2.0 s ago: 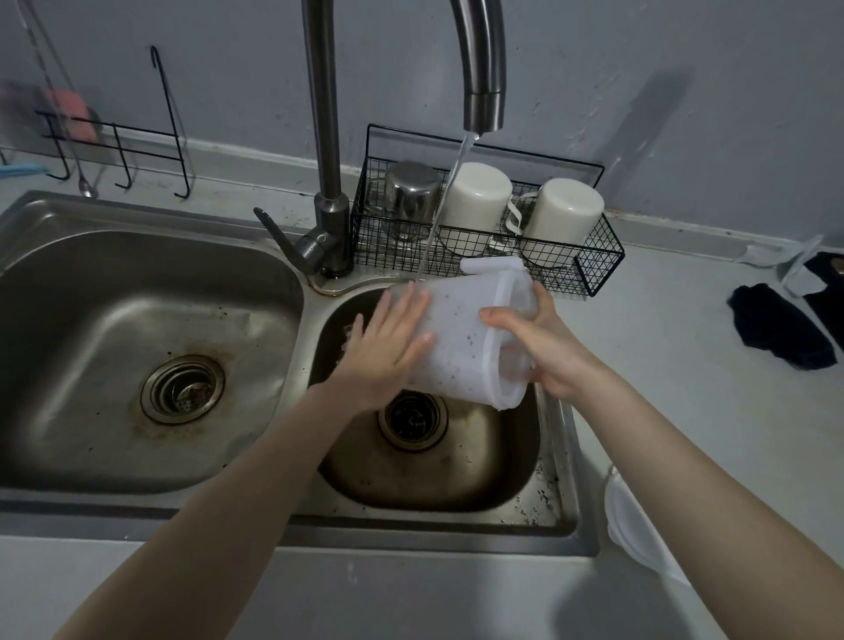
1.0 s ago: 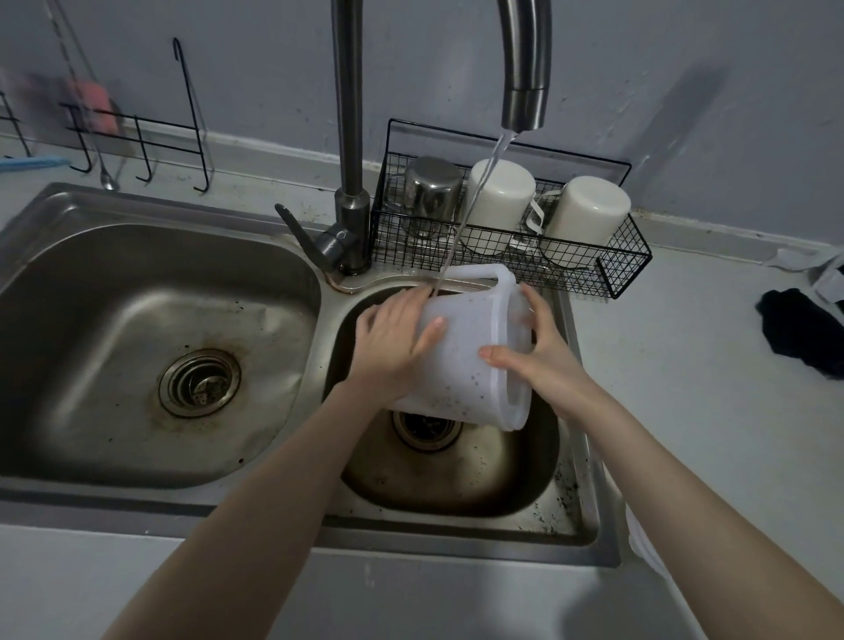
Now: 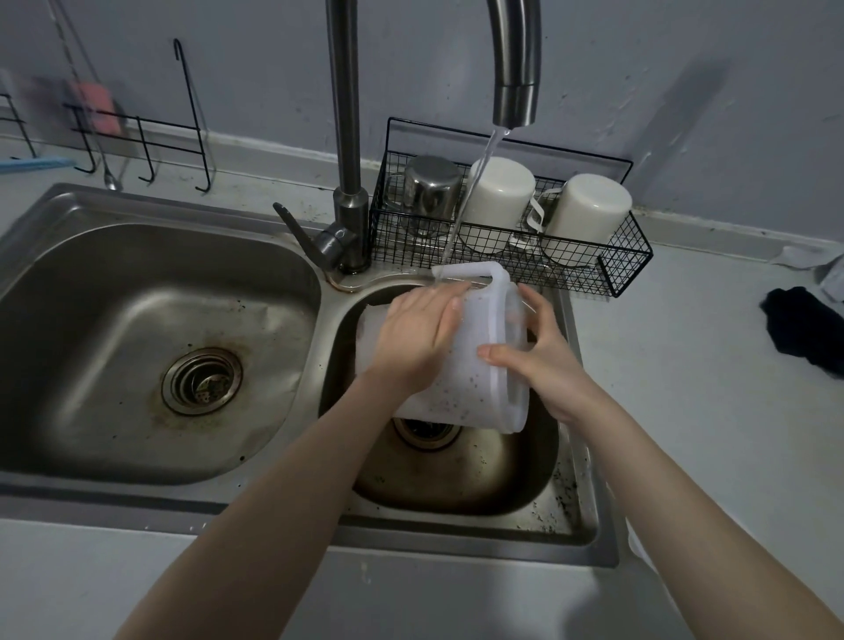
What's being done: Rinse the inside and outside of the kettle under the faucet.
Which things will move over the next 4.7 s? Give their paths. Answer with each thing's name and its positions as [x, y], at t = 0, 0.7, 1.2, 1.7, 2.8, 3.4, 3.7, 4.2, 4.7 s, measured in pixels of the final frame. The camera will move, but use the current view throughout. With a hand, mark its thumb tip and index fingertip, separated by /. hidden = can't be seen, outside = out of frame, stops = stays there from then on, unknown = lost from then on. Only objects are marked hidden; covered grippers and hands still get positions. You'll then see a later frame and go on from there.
translucent white plastic kettle jug: [451, 359] [460, 352] [453, 349] [462, 344] [419, 357] [387, 349] [383, 335] [409, 311] [509, 338]
left hand: [452, 299]/[464, 280] [459, 314]/[454, 271] [422, 295]/[414, 268] [428, 273]/[440, 275] [396, 271]/[383, 282] [392, 249]/[371, 248] [386, 237]/[364, 233] [386, 240]/[365, 246] [413, 283]/[414, 301]
right hand: [472, 353]/[511, 283] [493, 341]/[530, 294] [466, 338]/[522, 271] [461, 374]/[443, 253] [471, 387]/[479, 306] [452, 386]/[450, 305] [431, 380]/[433, 294] [456, 367]/[477, 271] [534, 353]/[551, 247]

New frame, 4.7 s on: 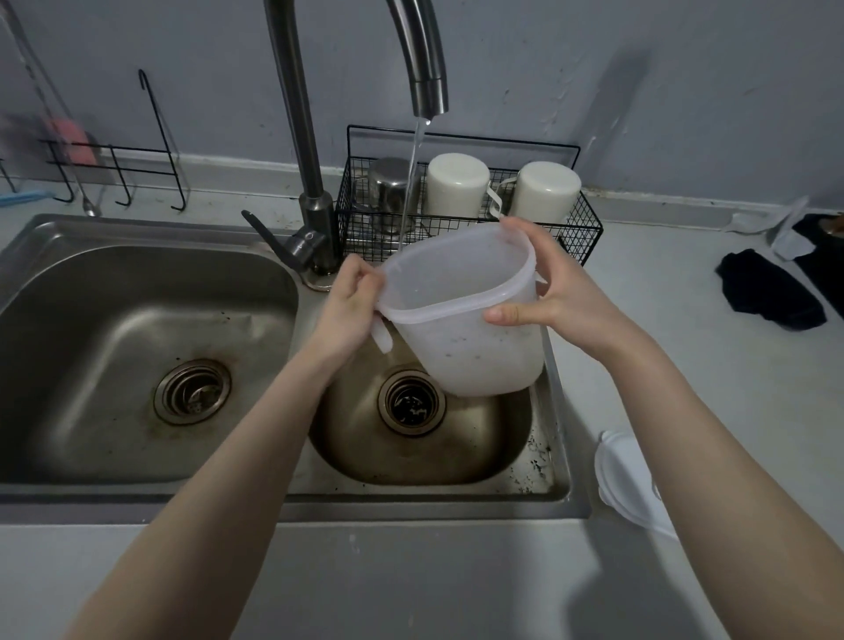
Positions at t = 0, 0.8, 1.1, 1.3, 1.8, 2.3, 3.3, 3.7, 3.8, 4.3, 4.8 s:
translucent white plastic kettle jug: [466, 311] [460, 271] [449, 270] [454, 274] [449, 275] [463, 277] [476, 312] [466, 304] [464, 305] [462, 281] [458, 317]
left hand: [376, 271]/[377, 287] [398, 250]/[400, 259] [389, 237]/[395, 244] [399, 230]/[403, 237] [392, 260]/[389, 250] [406, 287]/[412, 278] [404, 257]/[415, 250] [437, 325]/[379, 255] [441, 331]/[388, 260] [430, 327]/[421, 247] [417, 336]/[413, 266]
right hand: [483, 318]/[494, 225] [449, 314]/[488, 211] [441, 332]/[484, 216] [441, 334]/[488, 219] [425, 326]/[481, 241] [426, 327]/[478, 249] [434, 298]/[468, 273] [423, 308]/[449, 288] [424, 309]/[446, 291] [483, 268]/[502, 209] [492, 280]/[513, 265]

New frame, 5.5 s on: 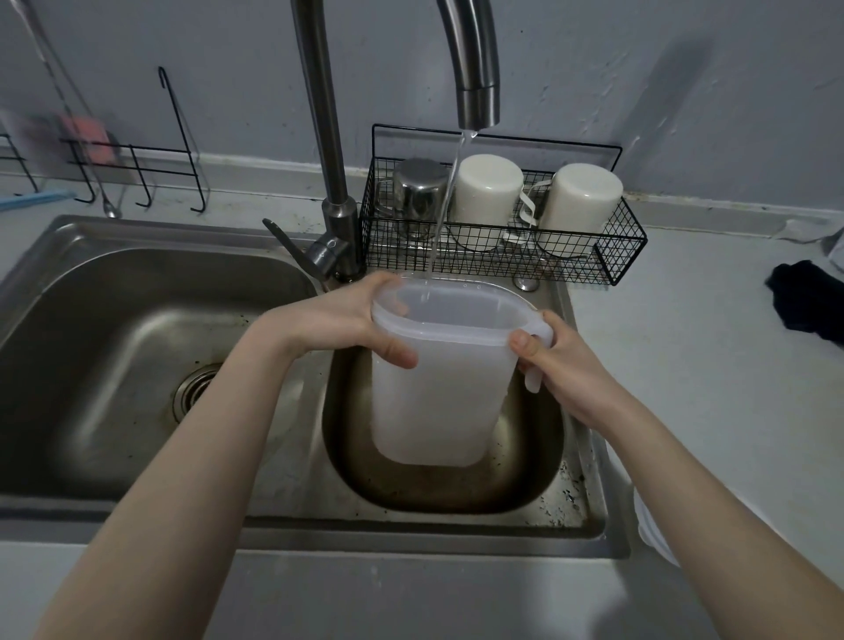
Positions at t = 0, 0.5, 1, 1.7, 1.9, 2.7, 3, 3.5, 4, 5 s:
translucent white plastic kettle jug: [446, 369] [488, 325] [500, 296] [502, 289] [489, 294] [520, 366] [554, 368] [562, 360] [565, 360] [447, 312]
left hand: [413, 361]/[411, 282] [440, 369]/[429, 269] [452, 344]/[436, 252] [435, 305]/[427, 217] [430, 317]/[435, 228] [464, 389]/[457, 333] [481, 403]/[485, 377] [507, 409]/[516, 399] [504, 408]/[513, 400] [414, 356]/[389, 268]
right hand: [497, 327]/[510, 325] [508, 341]/[558, 302] [505, 358]/[563, 299] [461, 354]/[529, 341] [468, 351]/[540, 329] [510, 314]/[563, 313] [482, 321]/[546, 296] [444, 326]/[494, 296] [450, 320]/[505, 293] [494, 368]/[509, 349]

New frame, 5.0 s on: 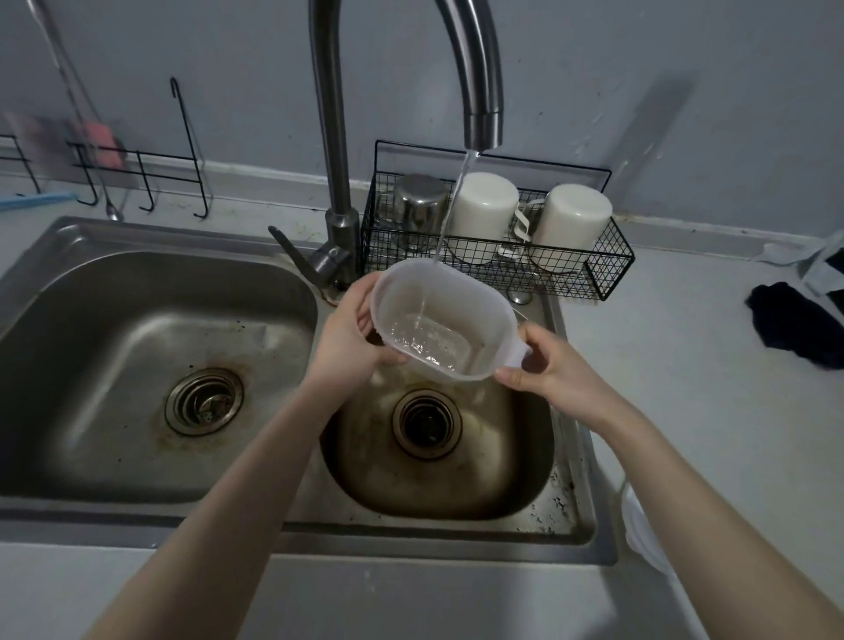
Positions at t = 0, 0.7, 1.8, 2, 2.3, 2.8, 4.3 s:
translucent white plastic kettle jug: [444, 321] [485, 313] [459, 311] [454, 313] [449, 331] [456, 340] [447, 321]
left hand: [412, 363]/[389, 277] [424, 332]/[432, 288] [415, 283]/[422, 300] [410, 284]/[410, 302] [418, 280]/[412, 301] [423, 322]/[446, 318] [434, 362]/[422, 363]
right hand: [489, 375]/[503, 358] [473, 377]/[526, 395] [512, 349]/[512, 295] [504, 333]/[486, 289] [496, 315]/[501, 304] [501, 316]/[504, 316] [504, 306]/[495, 328]

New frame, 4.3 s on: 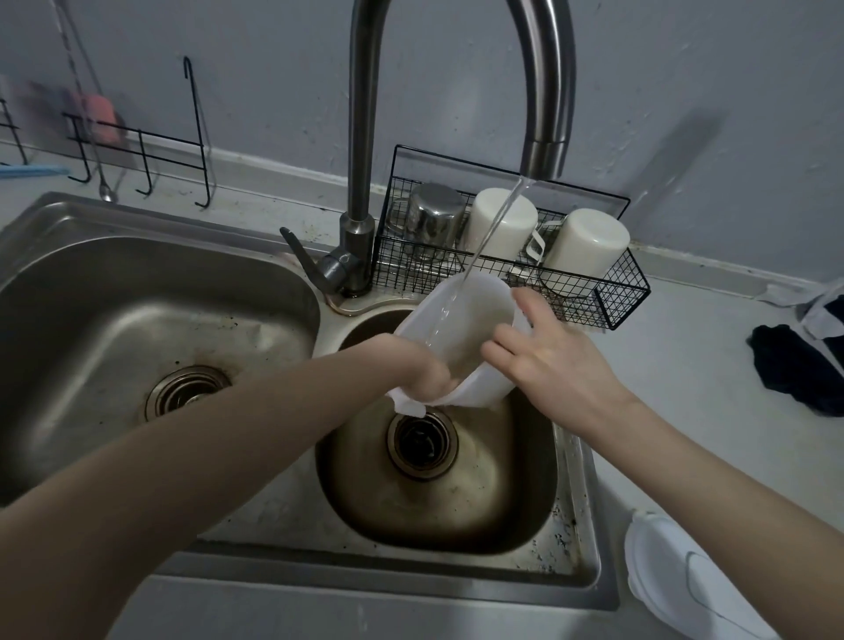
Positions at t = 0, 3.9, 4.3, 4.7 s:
translucent white plastic kettle jug: [462, 343] [471, 354] [490, 355] [476, 345]
left hand: [443, 383]/[427, 381] [465, 433]/[460, 422] [471, 367]/[451, 379] [426, 336]/[435, 318]
right hand: [530, 337]/[515, 357] [507, 396]/[501, 410] [533, 401]/[524, 419] [516, 388]/[506, 409]

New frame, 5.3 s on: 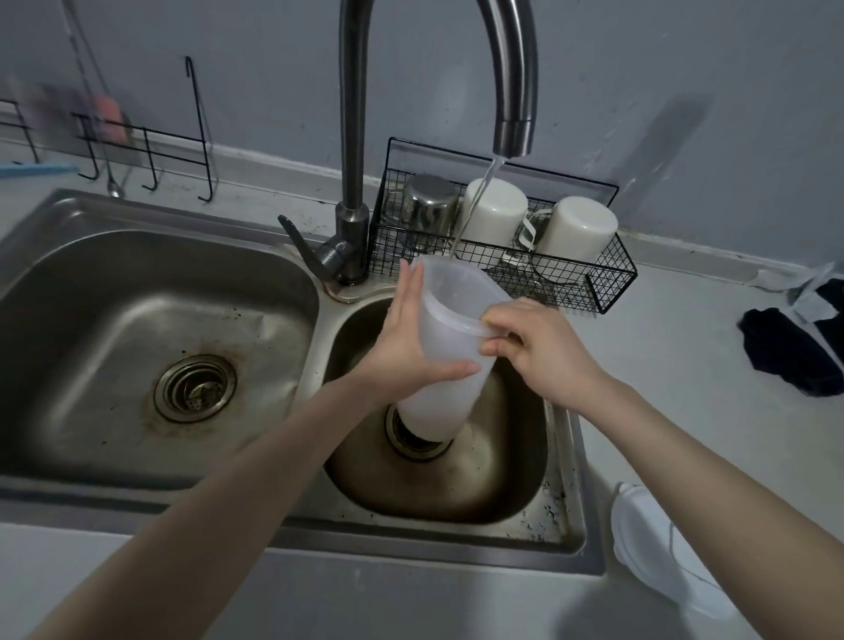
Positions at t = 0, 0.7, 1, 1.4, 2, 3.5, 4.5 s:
translucent white plastic kettle jug: [450, 350] [421, 329] [418, 305] [415, 316] [439, 327] [447, 332] [449, 343]
left hand: [479, 369]/[418, 259] [436, 334]/[414, 312] [427, 338]/[410, 321] [421, 312]/[399, 288] [427, 280]/[400, 261] [376, 339]/[388, 343] [434, 366]/[436, 263]
right hand: [480, 346]/[499, 345] [443, 331]/[436, 316] [451, 351]/[450, 345] [442, 304]/[465, 306] [442, 258]/[434, 239] [481, 356]/[494, 262] [459, 367]/[456, 270]

